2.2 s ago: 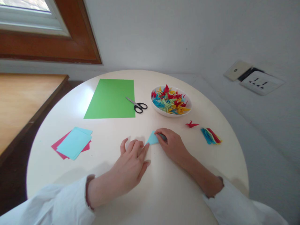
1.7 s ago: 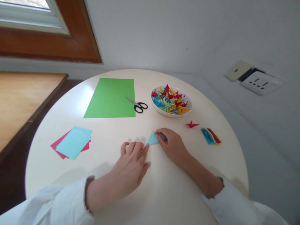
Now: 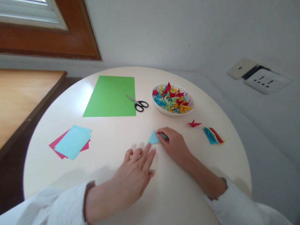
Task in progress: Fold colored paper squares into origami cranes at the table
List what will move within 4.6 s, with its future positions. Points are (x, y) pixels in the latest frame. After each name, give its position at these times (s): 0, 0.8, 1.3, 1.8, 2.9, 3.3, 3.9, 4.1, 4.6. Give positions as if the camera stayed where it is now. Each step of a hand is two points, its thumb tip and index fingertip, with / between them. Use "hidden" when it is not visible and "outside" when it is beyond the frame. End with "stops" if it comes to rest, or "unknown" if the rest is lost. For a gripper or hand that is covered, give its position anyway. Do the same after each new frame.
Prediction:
left hand: (151, 170)/(155, 152) (151, 167)/(153, 150) (157, 161)/(155, 143) (158, 159)/(156, 143) (160, 159)/(158, 143) (159, 157)/(160, 142) (153, 157)/(150, 146) (151, 157)/(150, 146) (150, 157)/(149, 145)
right hand: (159, 134)/(156, 135) (159, 135)/(155, 135) (158, 135)/(155, 134) (158, 135)/(155, 134) (170, 132)/(166, 127) (168, 145)/(158, 141) (163, 148)/(155, 143) (163, 148)/(157, 143) (168, 144)/(163, 142)

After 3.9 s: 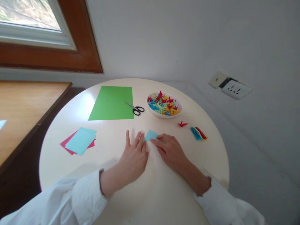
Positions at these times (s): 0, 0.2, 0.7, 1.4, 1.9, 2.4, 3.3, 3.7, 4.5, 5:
left hand: (149, 151)/(146, 143) (147, 151)/(146, 143) (146, 152)/(145, 143) (147, 148)/(147, 141) (144, 144)/(147, 138) (144, 144)/(149, 143) (145, 144)/(148, 137) (146, 144)/(150, 140) (146, 145)/(149, 143) (145, 146)/(148, 145)
right hand: (157, 145)/(150, 141) (157, 145)/(152, 141) (161, 141)/(157, 140) (157, 138)/(158, 136) (159, 139)/(159, 139) (155, 143)/(152, 141) (159, 143)/(150, 138) (159, 142)/(151, 137) (160, 143)/(154, 142) (159, 143)/(157, 144)

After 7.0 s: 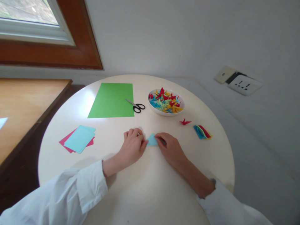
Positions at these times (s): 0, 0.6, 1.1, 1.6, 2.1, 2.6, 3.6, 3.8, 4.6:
left hand: (146, 141)/(144, 145) (146, 140)/(143, 146) (146, 141)/(143, 145) (145, 140)/(143, 143) (141, 139)/(148, 141) (144, 143)/(150, 142) (143, 144)/(152, 146) (142, 143)/(153, 146) (140, 144)/(154, 147)

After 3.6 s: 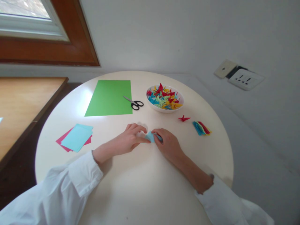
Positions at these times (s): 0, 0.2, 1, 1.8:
right hand: (156, 136)/(151, 134) (155, 136)/(151, 134) (156, 136)/(151, 135) (157, 137)/(157, 132)

